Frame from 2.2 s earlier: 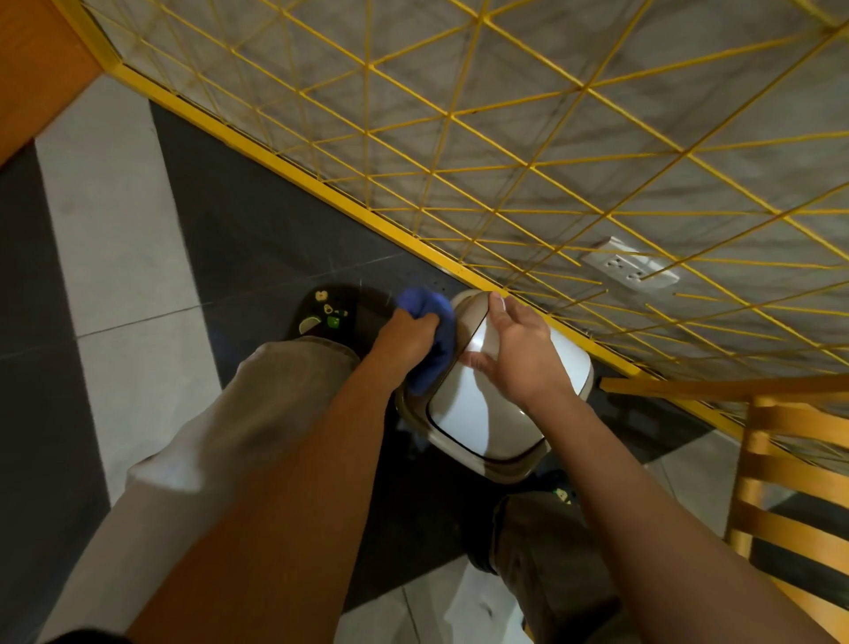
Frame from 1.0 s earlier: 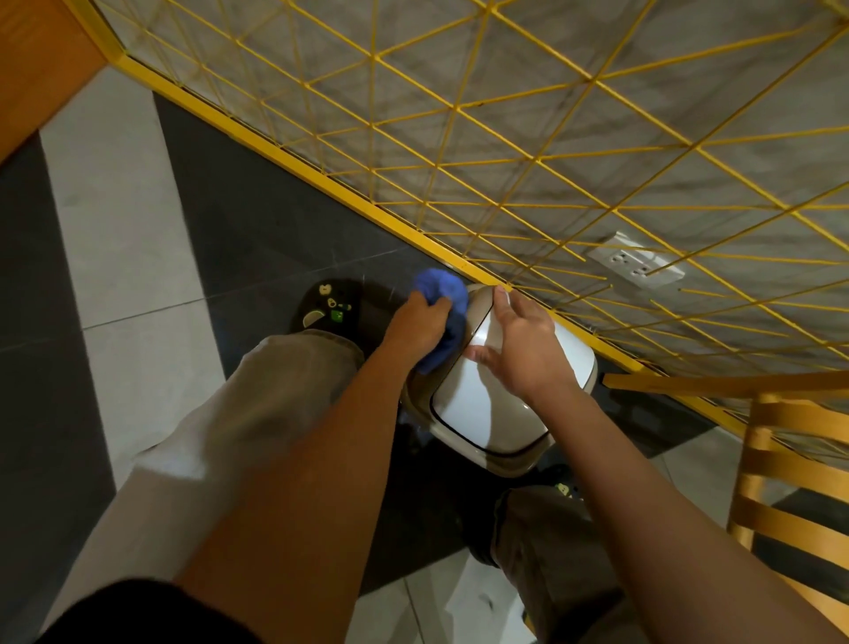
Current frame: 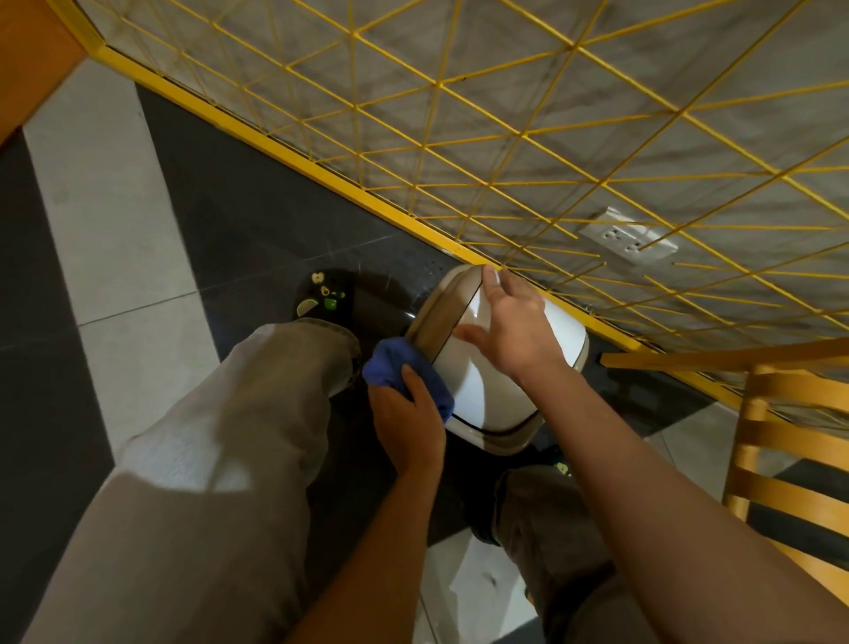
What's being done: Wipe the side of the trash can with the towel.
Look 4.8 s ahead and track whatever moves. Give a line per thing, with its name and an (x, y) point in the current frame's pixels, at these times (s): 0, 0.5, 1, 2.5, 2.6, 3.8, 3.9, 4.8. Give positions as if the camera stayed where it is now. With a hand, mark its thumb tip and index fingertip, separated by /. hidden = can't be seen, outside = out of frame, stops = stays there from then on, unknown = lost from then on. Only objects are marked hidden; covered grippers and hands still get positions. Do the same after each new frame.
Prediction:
blue towel: (402, 369) (395, 369) (453, 414) hidden (486, 368) (570, 398) (578, 379) (576, 408)
small trash can with white swing lid: (495, 361) (496, 361) (489, 361) (525, 353) (539, 355) (515, 362) stops
left hand: (403, 365)/(396, 372) (398, 360)/(382, 363) (457, 455)/(446, 433) unknown
right hand: (456, 324)/(489, 258) (455, 326)/(491, 258) (456, 325)/(490, 257) (539, 292)/(564, 260) (589, 312)/(599, 287) (583, 387)/(587, 371) (589, 377)/(589, 362) (600, 399)/(595, 387)

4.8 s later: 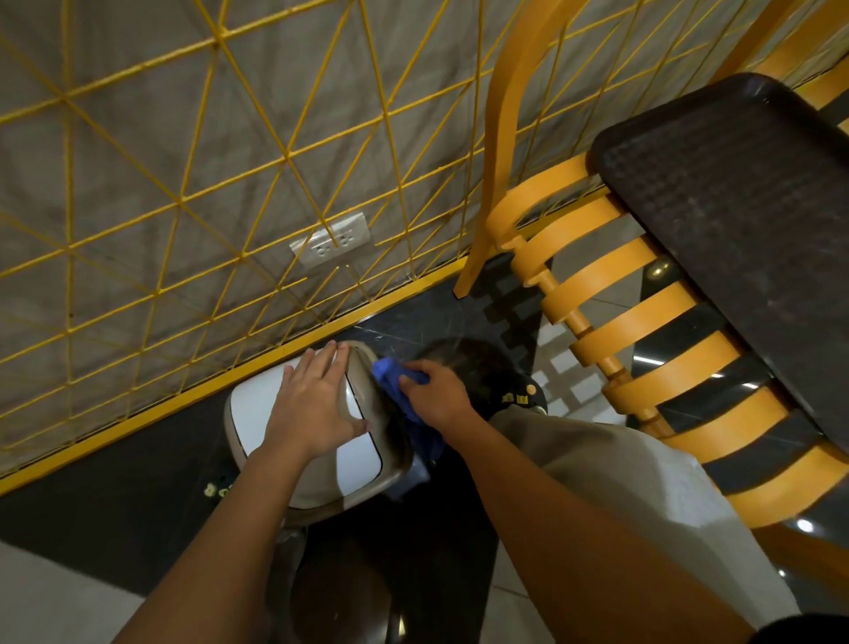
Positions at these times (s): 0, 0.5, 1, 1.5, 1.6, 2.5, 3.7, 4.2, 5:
blue towel: (402, 398) (392, 401) (410, 483) (406, 473) (414, 478) (399, 402) (390, 389) (416, 490) (400, 469)
left hand: (374, 414)/(343, 332) (378, 411)/(344, 334) (378, 409)/(345, 333) (378, 406)/(344, 331) (380, 410)/(344, 331) (380, 416)/(345, 334) (378, 414)/(345, 334) (378, 415)/(347, 333) (373, 441)/(383, 457)
right hand: (404, 378)/(404, 366) (397, 411)/(394, 382) (405, 440)/(407, 433) (406, 445)/(411, 434) (413, 444)/(420, 434) (399, 409)/(406, 398) (392, 391)/(395, 381) (407, 459)/(407, 454) (384, 406)/(370, 420)

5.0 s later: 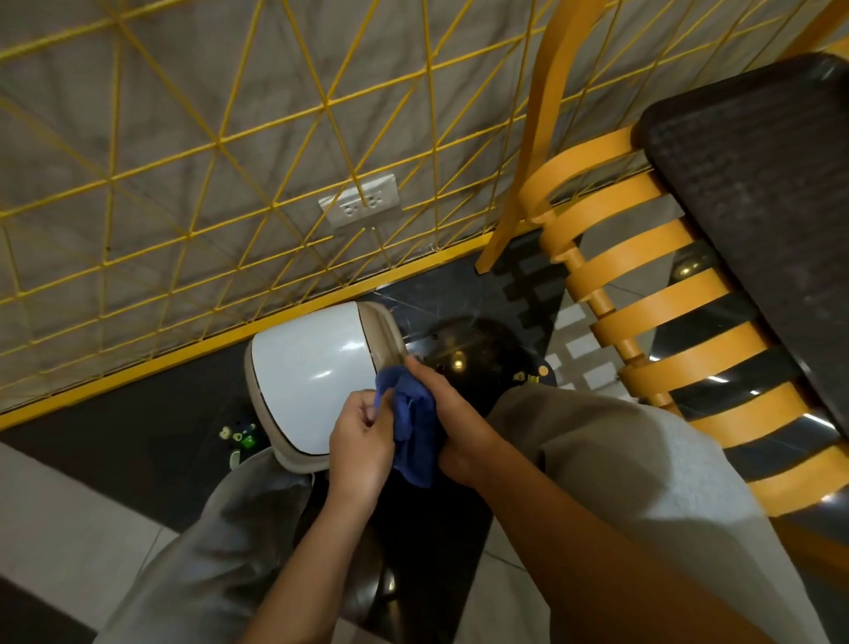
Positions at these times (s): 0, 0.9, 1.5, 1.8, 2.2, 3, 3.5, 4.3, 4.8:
blue towel: (411, 425) (401, 410) (371, 486) (337, 509) (403, 483) (406, 439) (395, 428) (387, 397) (393, 409)
small trash can with white swing lid: (322, 382) (325, 384) (321, 396) (321, 385) (317, 387) (313, 389) (316, 400) stops
left hand: (387, 395)/(395, 412) (279, 385)/(231, 382) (257, 356)/(244, 354) (273, 331)/(257, 326) (375, 404)/(309, 314) (371, 446)/(351, 351) (395, 432)/(311, 357) stops
right hand: (401, 363)/(387, 376) (397, 398)/(409, 347) (360, 468)/(373, 405) (332, 498)/(352, 432) (391, 466)/(415, 435) (406, 407)/(406, 403) (391, 406)/(389, 387) (383, 371)/(377, 365) (388, 384)/(384, 387)

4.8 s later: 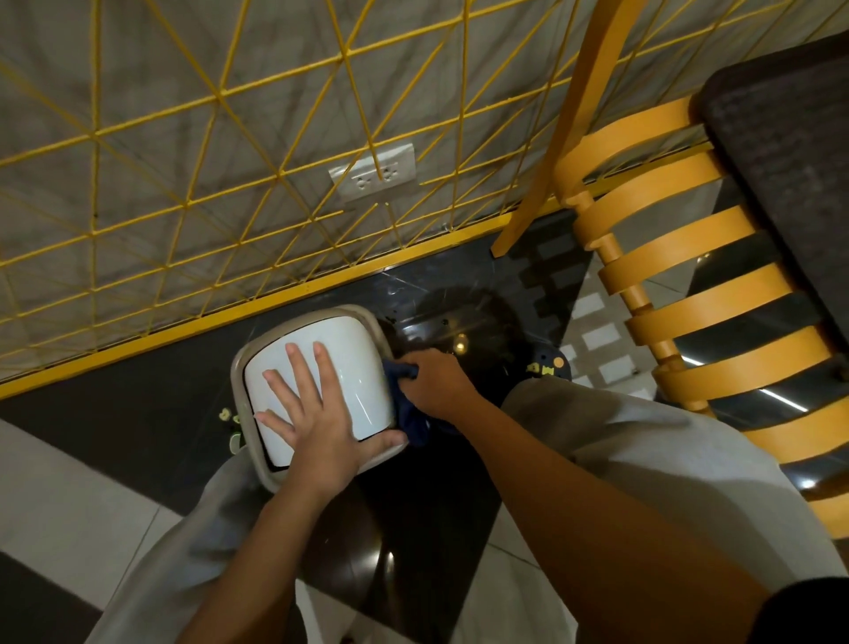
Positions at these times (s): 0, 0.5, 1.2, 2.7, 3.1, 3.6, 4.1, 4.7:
blue towel: (406, 402) (413, 419) (409, 413) (372, 485) (393, 479) (415, 437) (429, 399) (399, 420)
small trash can with white swing lid: (320, 394) (321, 395) (324, 395) (323, 396) (320, 397) (320, 391) (306, 404) (298, 402)
left hand: (408, 427)/(314, 342) (382, 400)/(319, 341) (389, 395)/(320, 343) (383, 397)/(318, 341) (381, 395)/(316, 342) (380, 404)/(322, 337) (337, 461)/(325, 378) (354, 352)/(316, 315)
right hand: (401, 375)/(396, 378) (410, 390)/(407, 385) (404, 386)/(408, 376) (380, 463)/(387, 454) (405, 450)/(413, 445) (420, 408)/(419, 402) (444, 374)/(445, 368) (395, 388)/(397, 375)

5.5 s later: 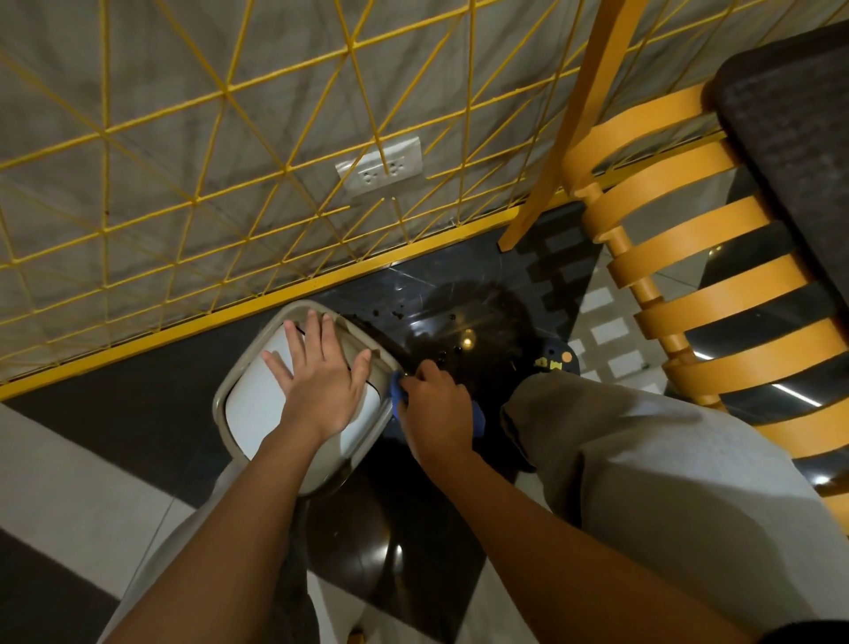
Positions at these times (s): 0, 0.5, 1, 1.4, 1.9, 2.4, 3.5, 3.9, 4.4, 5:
blue towel: (401, 402) (422, 420) (411, 411) (404, 388) (412, 417) (402, 405) (373, 346) (364, 294) (408, 365) (389, 349)
left hand: (362, 346)/(324, 311) (361, 346)/(326, 312) (363, 345)/(327, 309) (363, 347)/(327, 308) (393, 404)/(351, 338) (387, 414)/(327, 344) (380, 403)/(319, 339) (386, 402)/(321, 339) (388, 441)/(339, 350) (395, 431)/(341, 390)
right hand: (401, 394)/(405, 380) (391, 447)/(392, 450) (403, 466)/(407, 426) (401, 370)/(399, 360) (405, 393)/(405, 388) (391, 388)/(395, 380) (360, 339)/(367, 340) (327, 306)/(326, 298) (396, 333)/(394, 325) (384, 320)/(387, 316)

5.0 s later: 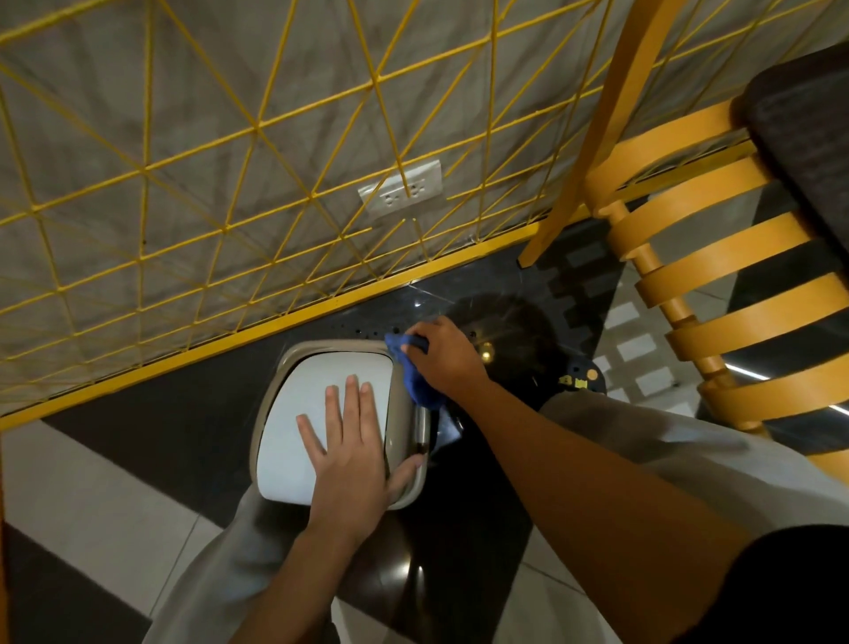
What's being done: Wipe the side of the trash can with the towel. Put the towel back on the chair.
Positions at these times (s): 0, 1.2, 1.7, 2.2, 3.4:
blue towel: (413, 370) (438, 526) (425, 513) (414, 501) (319, 452)
small trash can with white swing lid: (338, 425) (322, 443) (339, 433) (350, 397) (385, 370)
left hand: (420, 455)/(365, 412) (419, 503)/(404, 475) unknown
right hand: (407, 341)/(410, 337) (381, 403)/(377, 398) (234, 435)/(247, 406) (326, 335)/(331, 319) (472, 371)/(445, 329)

